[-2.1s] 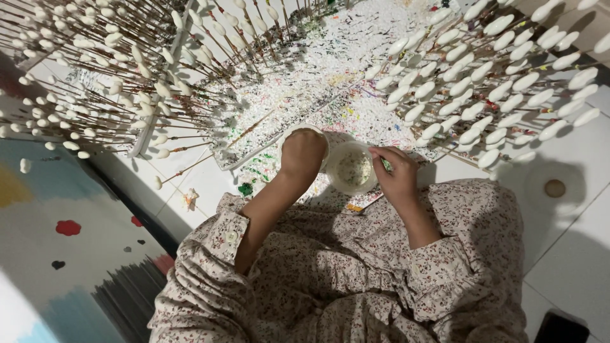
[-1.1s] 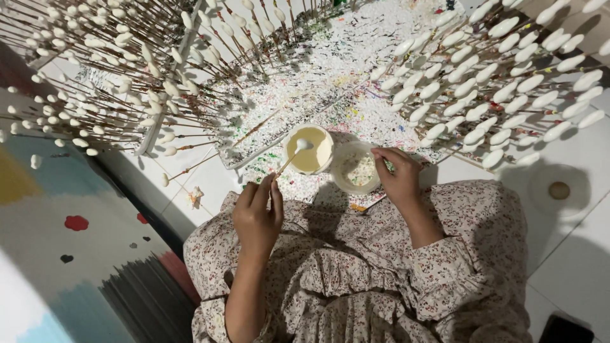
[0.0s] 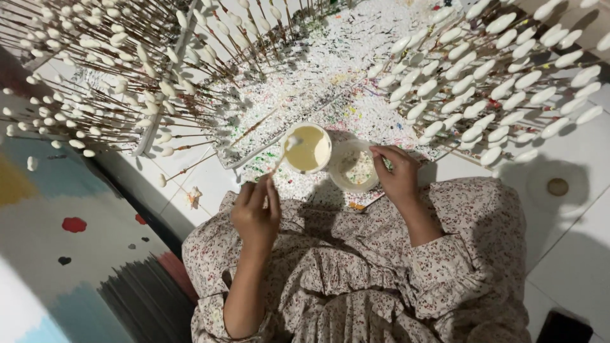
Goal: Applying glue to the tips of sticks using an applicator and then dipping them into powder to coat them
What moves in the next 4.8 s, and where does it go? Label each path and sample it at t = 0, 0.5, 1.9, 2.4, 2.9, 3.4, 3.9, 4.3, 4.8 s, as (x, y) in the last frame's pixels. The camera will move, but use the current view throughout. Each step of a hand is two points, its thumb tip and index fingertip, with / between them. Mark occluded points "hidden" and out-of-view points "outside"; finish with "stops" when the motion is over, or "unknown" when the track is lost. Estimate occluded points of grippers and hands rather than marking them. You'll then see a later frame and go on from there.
wooden stick with white coated tip: (281, 160) (285, 158) (287, 160) (288, 159) (295, 173) (322, 209) hidden hidden hidden
left hand: (266, 179)/(269, 174) (268, 179)/(271, 172) (269, 182)/(270, 176) (268, 180)/(269, 175) (279, 189)/(278, 182) (289, 212)/(296, 215) (353, 160)/(353, 164) (357, 160)/(359, 167) (347, 158)/(353, 165)
right hand: (377, 154)/(371, 150) (378, 153)/(372, 150) (378, 154)/(372, 150) (377, 154)/(372, 151) (378, 153)/(371, 150) (377, 156)/(371, 151) (379, 162)/(379, 159) (383, 159)/(381, 161) (389, 162)/(389, 154)

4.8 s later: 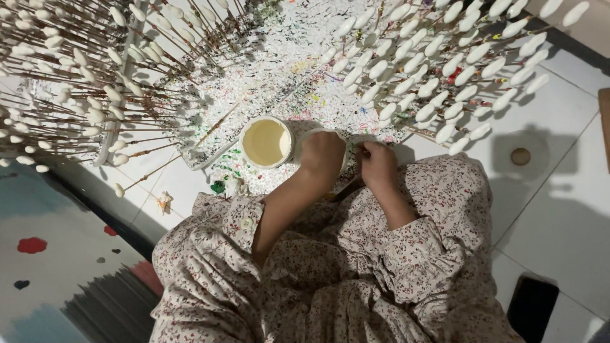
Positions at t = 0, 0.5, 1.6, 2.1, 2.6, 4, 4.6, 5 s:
wooden stick with white coated tip: hidden hidden (318, 167) (317, 163) (318, 150) (320, 156) (345, 181) (342, 201)
left hand: (318, 153)/(324, 159) (319, 151)/(324, 159) (311, 182)/(309, 176) (306, 182)/(308, 176) (310, 168)/(310, 164) (310, 178)/(309, 168) (334, 191)/(336, 186) (341, 200)/(340, 197)
right hand: (361, 152)/(361, 144) (355, 152)/(357, 150) (360, 162)/(357, 155) (366, 163)/(362, 157) (369, 159)/(366, 157) (366, 156)/(364, 152) stops

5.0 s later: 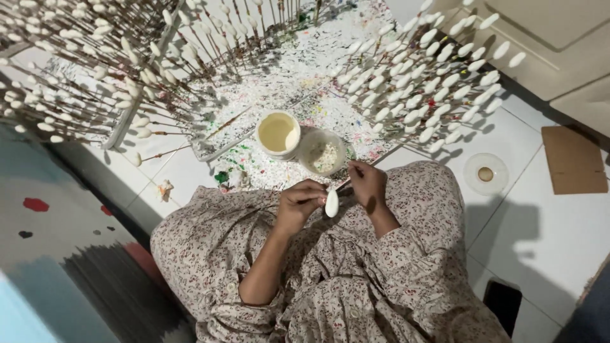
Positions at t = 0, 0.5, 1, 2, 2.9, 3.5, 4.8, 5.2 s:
wooden stick with white coated tip: (328, 200) (328, 203) (328, 204) (310, 167) (321, 175) (403, 157) (392, 146) (392, 143)
left hand: (327, 200)/(327, 196) (328, 202)/(327, 198) (328, 203)/(328, 200) (300, 182)/(304, 178) (312, 184)/(313, 181) (306, 176)/(299, 162) (310, 175)/(308, 164) (309, 176)/(308, 165)
right hand: (349, 170)/(348, 167) (351, 170)/(349, 168) (350, 172)/(349, 168) (355, 172)/(351, 167) (324, 172)/(324, 168) (395, 151)/(397, 146) (388, 140)/(388, 138) (386, 140)/(385, 136)

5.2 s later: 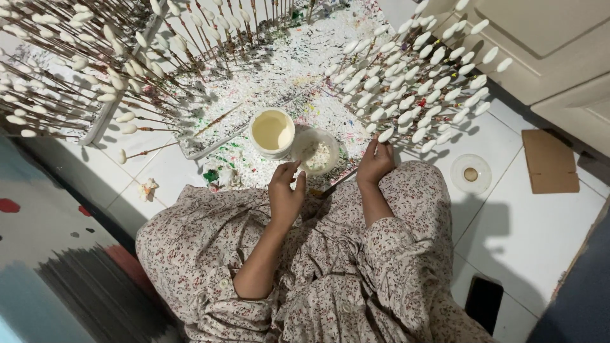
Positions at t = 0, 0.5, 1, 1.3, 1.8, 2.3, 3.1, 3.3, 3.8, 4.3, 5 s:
left hand: (301, 172)/(299, 162) (301, 175)/(299, 162) (301, 175)/(300, 162) (292, 167)/(293, 158) (255, 138)/(251, 126) (226, 110)/(214, 99) (228, 129)/(228, 126) (237, 128)/(234, 123) (233, 106)/(223, 96) (228, 95)/(221, 87) (238, 69)/(233, 64)
right hand: (376, 137)/(375, 134) (374, 137)/(374, 133) (373, 139)/(374, 135) (370, 149)/(373, 143) (361, 158)/(368, 148) (364, 155)/(367, 145) (362, 153)/(366, 143) (362, 151)/(366, 141) (359, 148)/(358, 145) (364, 145)/(363, 140) (359, 154)/(359, 145)

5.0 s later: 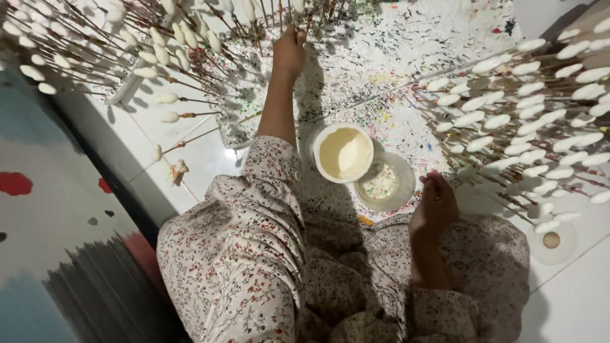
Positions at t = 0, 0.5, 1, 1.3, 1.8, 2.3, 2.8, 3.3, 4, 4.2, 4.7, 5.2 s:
white-tipped stick with multicolored band: (297, 23) (284, 10) outside outside outside outside (295, 226) (320, 212) (290, 223) (299, 231) (310, 195) (341, 169)
left hand: (301, 34)/(295, 24) (287, 43)/(290, 43) outside outside outside outside (291, 202)/(289, 180) (318, 169)/(321, 158) (291, 183)/(290, 170) (302, 189)/(299, 181) (298, 119)/(307, 117) (348, 178)/(339, 168)
right hand: (429, 184)/(432, 174) (430, 182)/(430, 174) (427, 183)/(431, 171) (423, 183)/(430, 172) (420, 182)/(429, 170) (420, 178)/(428, 166) (422, 172)/(432, 158) (419, 175)/(428, 161) (412, 176)/(427, 155) (412, 175)/(428, 155) (412, 175)/(425, 158) (396, 186)/(398, 169)

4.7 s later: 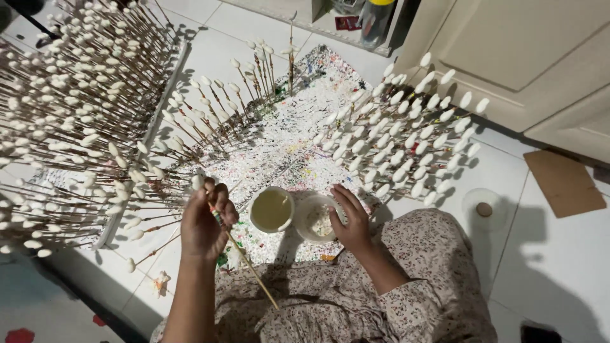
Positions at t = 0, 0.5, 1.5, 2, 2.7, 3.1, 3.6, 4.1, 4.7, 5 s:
white-tipped stick with multicolored band: (232, 238) (264, 217) (262, 208) (263, 211) (265, 214) (247, 231) (245, 230) (261, 215) hidden hidden
left hand: (200, 189)/(209, 187) (269, 221)/(265, 218) (248, 216)/(252, 218) (265, 202)/(269, 203) (250, 216)/(254, 218) (236, 253)/(236, 249) (235, 254)/(234, 247) (249, 224)/(254, 227) (265, 203)/(269, 206) (264, 203)/(269, 204)
right hand: (332, 204)/(331, 188) (327, 219)/(320, 205) (330, 230)/(324, 220) stops

